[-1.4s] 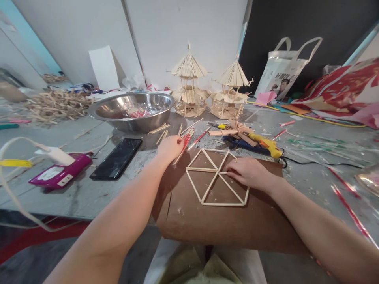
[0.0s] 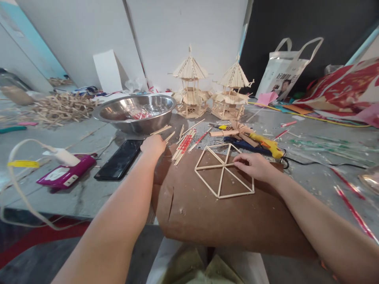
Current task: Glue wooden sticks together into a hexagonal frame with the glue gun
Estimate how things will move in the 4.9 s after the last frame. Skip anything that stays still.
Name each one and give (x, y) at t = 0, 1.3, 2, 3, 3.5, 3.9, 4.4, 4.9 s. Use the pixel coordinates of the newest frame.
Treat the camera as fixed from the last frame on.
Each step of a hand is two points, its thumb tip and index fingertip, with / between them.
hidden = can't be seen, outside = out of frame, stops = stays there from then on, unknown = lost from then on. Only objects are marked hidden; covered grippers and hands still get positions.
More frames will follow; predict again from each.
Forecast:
hexagonal wooden stick frame: (224, 166) (221, 166) (221, 166) (221, 168) (218, 172) (218, 174) (212, 179) (212, 179)
short wooden stick: hidden (209, 144) (216, 146) (210, 145) (210, 145) (211, 145) (210, 144) (217, 147)
left hand: (166, 142)/(163, 144) (198, 150)/(199, 152) (207, 157)/(206, 158) (202, 154)/(200, 156) (203, 154)/(200, 156) (203, 153)/(201, 155) (203, 153)/(201, 154) (208, 155)/(206, 156)
right hand: (236, 163)/(234, 165) (228, 168)/(222, 167) (243, 152)/(237, 151) (236, 164)/(235, 163) (237, 161)/(234, 161) (235, 161)/(232, 163) (235, 172)/(231, 174) (234, 171)/(231, 174)

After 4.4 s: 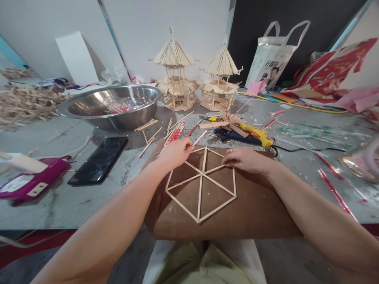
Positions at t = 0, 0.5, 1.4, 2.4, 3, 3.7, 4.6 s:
short wooden stick: (200, 138) (207, 141) (223, 160) (225, 166) (209, 138) (207, 141) (209, 156)
left hand: (192, 148)/(190, 149) (198, 150)/(196, 151) (211, 166)/(209, 168) (213, 172)/(210, 173) (201, 150)/(198, 150) (198, 151)/(200, 147) (195, 163)/(200, 161)
right hand: (225, 165)/(222, 167) (225, 164)/(222, 168) (230, 158)/(225, 158) (231, 163)/(227, 166) (224, 163)/(222, 163) (214, 169)/(212, 169) (221, 153)/(217, 151)

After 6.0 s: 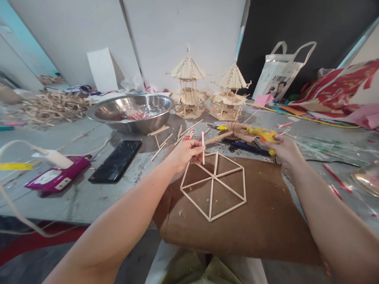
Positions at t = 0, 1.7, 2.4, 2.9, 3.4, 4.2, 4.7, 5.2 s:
short wooden stick: (203, 148) (200, 150) (207, 156) stops
yellow hot glue gun: (265, 136) (259, 144) stops
left hand: (206, 149)/(203, 150) (194, 153)/(193, 156) (197, 155)/(197, 158) (196, 156)/(196, 158) (196, 155)/(196, 158) (195, 155)/(196, 157) (195, 155)/(196, 158) (196, 153)/(196, 154)
right hand: (263, 142)/(268, 139) (258, 142)/(268, 150) (215, 160)/(221, 165) (217, 162)/(220, 167) (216, 161)/(221, 168) (216, 165)/(219, 164) unknown

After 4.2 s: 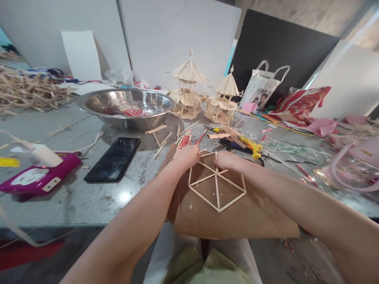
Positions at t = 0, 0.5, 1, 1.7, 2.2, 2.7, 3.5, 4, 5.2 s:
hexagonal wooden stick frame: (216, 174) (216, 174) (216, 174) (216, 173) (209, 172) (208, 175) stops
short wooden stick: (207, 154) (208, 153) (207, 154) (205, 152) (205, 146) (217, 167) stops
left hand: (197, 154)/(196, 156) (197, 154)/(196, 157) (198, 152)/(196, 153) (201, 155)/(197, 154) (204, 150)/(198, 153) (216, 172)/(207, 172) (214, 170)/(208, 172) (215, 171)/(209, 172) (212, 172)/(206, 174)

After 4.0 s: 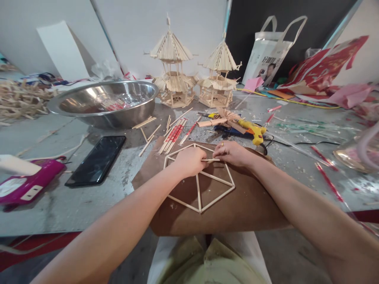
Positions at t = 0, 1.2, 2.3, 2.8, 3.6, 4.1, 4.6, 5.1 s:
short wooden stick: (210, 160) (208, 161) (189, 139) stops
yellow hot glue gun: (254, 129) (254, 129) (254, 127) (257, 121) (230, 138) (226, 145) stops
left hand: (207, 164)/(202, 166) (204, 166)/(198, 169) (186, 141)/(182, 146) (187, 140)/(186, 144) (190, 136)/(188, 138) (194, 136)/(190, 138) stops
right hand: (214, 158)/(212, 161) (217, 158)/(214, 160) (250, 135)/(255, 134) (250, 131)/(255, 129) (229, 148)/(228, 148) (224, 153)/(227, 155) stops

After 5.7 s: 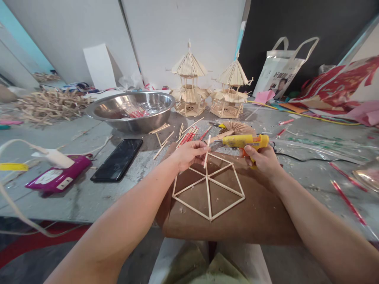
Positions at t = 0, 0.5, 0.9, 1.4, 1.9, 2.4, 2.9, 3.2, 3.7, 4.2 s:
hexagonal wooden stick frame: (207, 177) (207, 177) (207, 177) (207, 177) (207, 177) (207, 177) (207, 177) (207, 177) (220, 178) (219, 177)
short wooden stick: (207, 151) (209, 156) (209, 156) (209, 156) (201, 145) (201, 150) (194, 157) (190, 159) (196, 171) (207, 160)
yellow hot glue gun: (247, 142) (246, 142) (246, 141) (247, 141) (256, 133) (242, 149) (245, 145) (240, 147) (243, 141) (241, 150)
left hand: (211, 150)/(207, 151) (213, 153)/(208, 154) (214, 154)/(209, 155) (214, 155)/(210, 156) (205, 146)/(201, 149) (193, 154)/(194, 156) (190, 159)/(190, 161) (184, 160)/(184, 163) (189, 174)/(188, 176) (200, 165)/(201, 168)
right hand: (245, 147)/(244, 154) (244, 147)/(244, 154) (244, 146)/(245, 154) (245, 146)/(245, 154) (257, 134)/(253, 141) (244, 151)/(242, 157) (245, 149)/(242, 155) (242, 150)/(236, 157) (244, 144)/(238, 148) (244, 151)/(242, 162)

